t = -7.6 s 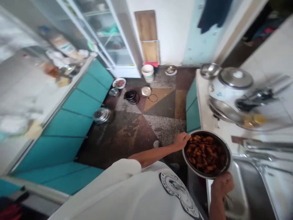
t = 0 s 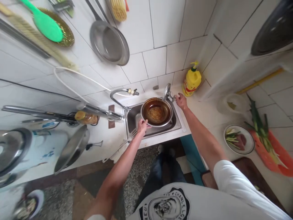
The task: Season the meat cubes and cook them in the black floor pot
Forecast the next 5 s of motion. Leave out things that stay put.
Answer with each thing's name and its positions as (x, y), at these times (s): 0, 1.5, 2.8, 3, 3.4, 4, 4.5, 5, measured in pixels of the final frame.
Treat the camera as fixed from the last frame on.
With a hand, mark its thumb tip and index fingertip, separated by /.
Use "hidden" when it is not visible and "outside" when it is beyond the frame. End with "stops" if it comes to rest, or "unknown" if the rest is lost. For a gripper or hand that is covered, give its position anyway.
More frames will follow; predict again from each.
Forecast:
stainless steel bowl: (157, 112) (163, 117) (159, 116) (158, 113) (149, 117) (121, 158) outside outside
left hand: (149, 118)/(145, 121) (155, 125)/(151, 128) (154, 125)/(150, 130) (153, 124)/(149, 129) (147, 128)/(144, 131) (116, 176)/(113, 176) outside outside
right hand: (174, 94)/(175, 96) (173, 99)/(174, 99) (180, 106)/(181, 104) (183, 127)/(182, 126) (187, 151)/(185, 149) (167, 185)/(169, 180) outside/(137, 209) outside

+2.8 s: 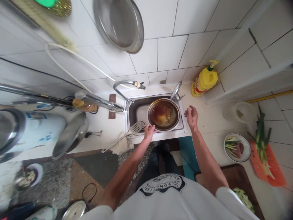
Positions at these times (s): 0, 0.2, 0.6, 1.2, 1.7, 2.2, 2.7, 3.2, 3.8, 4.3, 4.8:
stainless steel bowl: (163, 114) (163, 111) (153, 114) (121, 153) outside outside outside outside outside outside outside
left hand: (157, 123)/(152, 127) (156, 122)/(151, 126) (150, 126)/(146, 128) (115, 169)/(112, 168) outside outside outside outside outside outside outside
right hand: (188, 108)/(188, 105) (187, 130)/(185, 128) (187, 154)/(184, 150) (163, 182)/(165, 176) (124, 207)/(132, 197) outside outside outside outside outside unknown

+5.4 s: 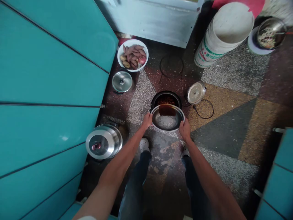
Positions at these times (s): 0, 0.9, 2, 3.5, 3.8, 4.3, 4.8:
stainless steel bowl: (167, 118) (163, 119) (169, 110) hidden hidden hidden outside
left hand: (153, 113)/(151, 118) (149, 116)/(147, 120) (170, 92)/(163, 98) unknown
right hand: (180, 120)/(180, 118) (178, 121)/(176, 118) (169, 120)/(172, 122) unknown

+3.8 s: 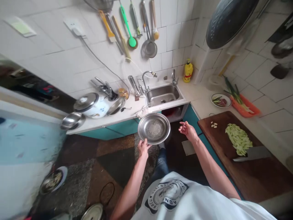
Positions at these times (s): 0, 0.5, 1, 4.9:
stainless steel bowl: (154, 128) (181, 93) (188, 87) hidden
left hand: (147, 137)/(146, 143) (176, 96)/(174, 99) (170, 98)/(169, 100) unknown
right hand: (184, 121)/(180, 123) (195, 106)/(193, 111) (184, 104)/(183, 109) unknown

